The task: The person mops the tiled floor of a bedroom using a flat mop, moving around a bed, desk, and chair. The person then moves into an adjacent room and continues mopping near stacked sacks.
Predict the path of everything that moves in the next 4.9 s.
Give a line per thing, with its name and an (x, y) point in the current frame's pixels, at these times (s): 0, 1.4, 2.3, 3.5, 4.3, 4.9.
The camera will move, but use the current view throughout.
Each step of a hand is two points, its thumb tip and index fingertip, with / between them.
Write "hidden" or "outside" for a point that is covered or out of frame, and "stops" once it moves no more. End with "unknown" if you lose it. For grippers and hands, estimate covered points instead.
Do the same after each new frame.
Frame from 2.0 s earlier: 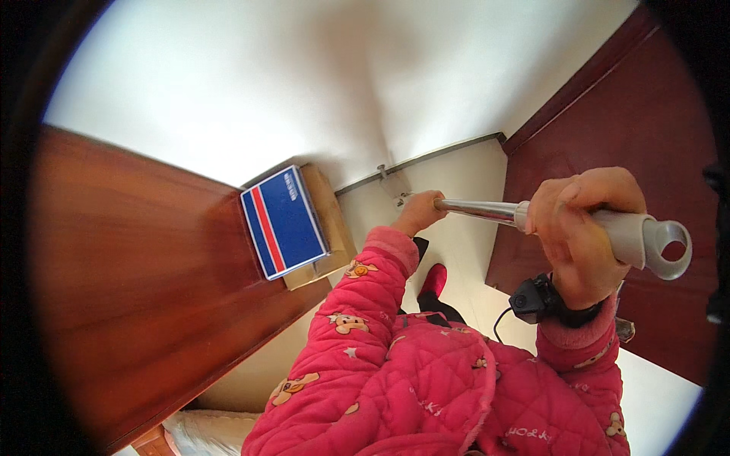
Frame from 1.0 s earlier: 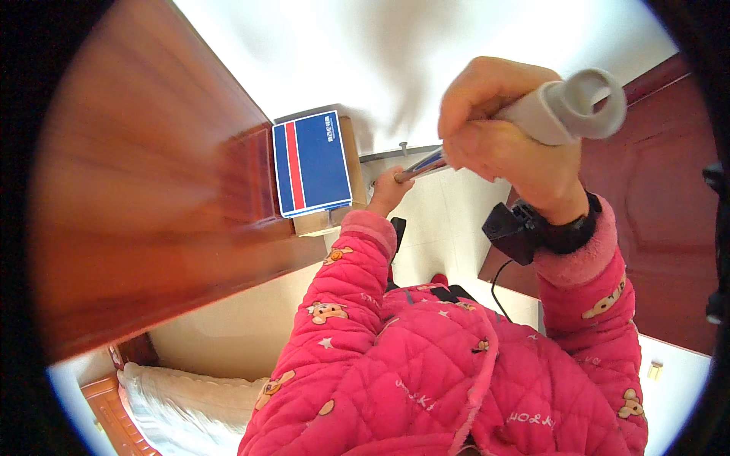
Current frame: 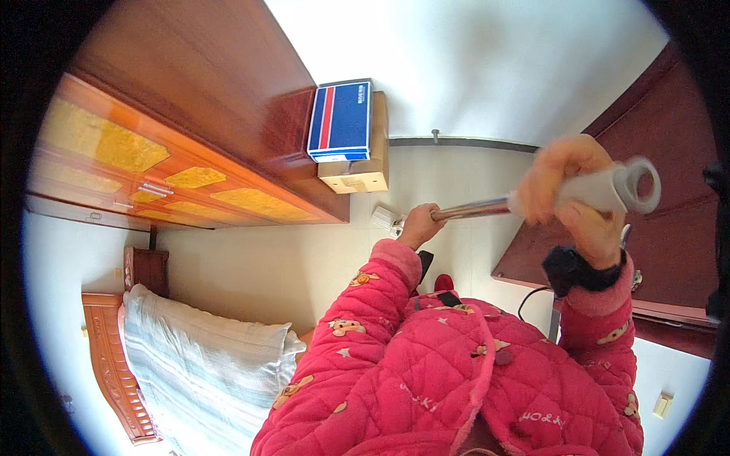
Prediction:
flat mop with metal pole: (454, 212) (454, 193) (422, 151) (445, 137) (401, 155) (389, 165)
red-brown wooden door: (644, 228) (540, 183) (534, 43) (480, 116) stops
left hand: (444, 219)/(437, 214) (445, 204)/(441, 201) (425, 175)/(419, 176) (447, 170)/(440, 165) (414, 168)/(406, 169) (393, 170)/(384, 171)
right hand: (566, 216)/(559, 166) (573, 198)/(587, 181) (481, 84)/(477, 69) outside outside/(486, 12) outside

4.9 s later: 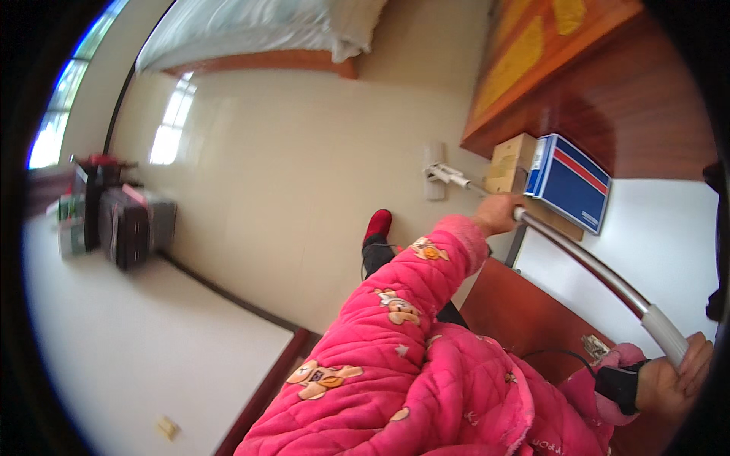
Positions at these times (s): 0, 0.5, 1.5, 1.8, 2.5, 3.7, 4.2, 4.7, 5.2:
flat mop with metal pole: (534, 222) (494, 257) (242, 418) (244, 436) (422, 448) (394, 436) outside outside outside
left hand: (516, 221)/(519, 210) (490, 238)/(487, 226) (279, 348)/(273, 343) (275, 369)/(273, 367) (441, 371)/(435, 364) (419, 391)/(416, 384) (333, 416)/(330, 412) (346, 439)/(342, 437) outside
right hand: (680, 359)/(678, 364) (651, 375)/(653, 389) outside outside unknown

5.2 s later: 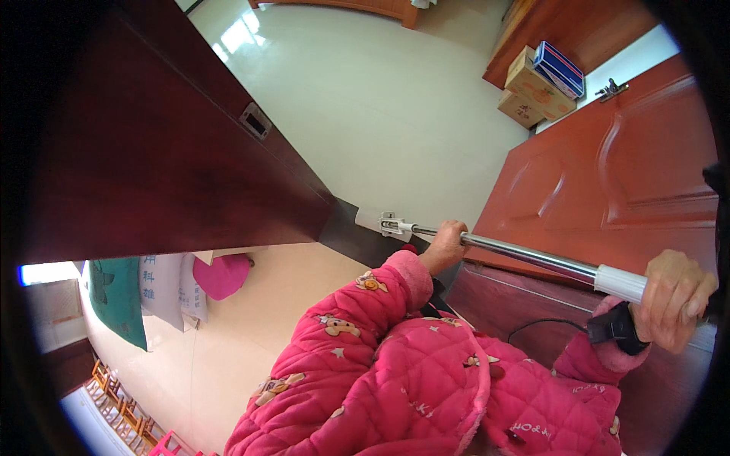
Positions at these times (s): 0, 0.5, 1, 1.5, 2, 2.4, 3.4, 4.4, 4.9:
flat mop with metal pole: (481, 242) (511, 197) (498, 244) (442, 306) (410, 357) (380, 373) (305, 331) (277, 369) (270, 365)
left hand: (468, 243)/(465, 234) (497, 204)/(496, 194) (491, 245)/(491, 236) (444, 288)/(440, 282) (409, 325)/(406, 319) (387, 340)/(389, 333) (359, 314)/(359, 307) (319, 321)/(317, 321) (307, 321)/(302, 322)
right hand: (670, 331)/(681, 318) (647, 268)/(645, 269) (648, 322)/(662, 308) (644, 384)/(648, 351) (584, 423)/(586, 416) outside (513, 434)/(519, 424) (348, 360)/(345, 351) (321, 349)/(317, 340)

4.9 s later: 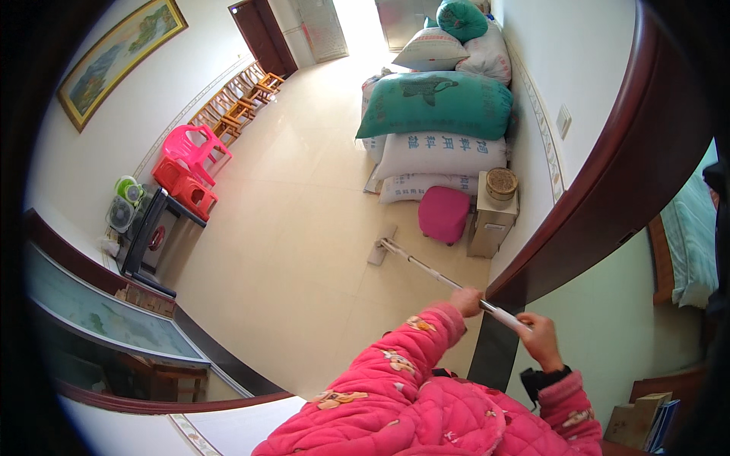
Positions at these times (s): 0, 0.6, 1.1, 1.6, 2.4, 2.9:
flat mop with metal pole: (443, 279) (372, 246) (324, 229) (307, 205) (293, 160) (281, 142)
left hand: (479, 308)/(476, 304) (395, 285)/(401, 291) (340, 273)/(345, 281) (302, 249)/(308, 249) (275, 201)/(280, 190) (263, 174)/(271, 166)
right hand: (518, 325)/(519, 320) (395, 293)/(396, 286) (328, 289)/(330, 280) (297, 250)/(298, 251) (276, 194)/(278, 191) (263, 174)/(264, 172)

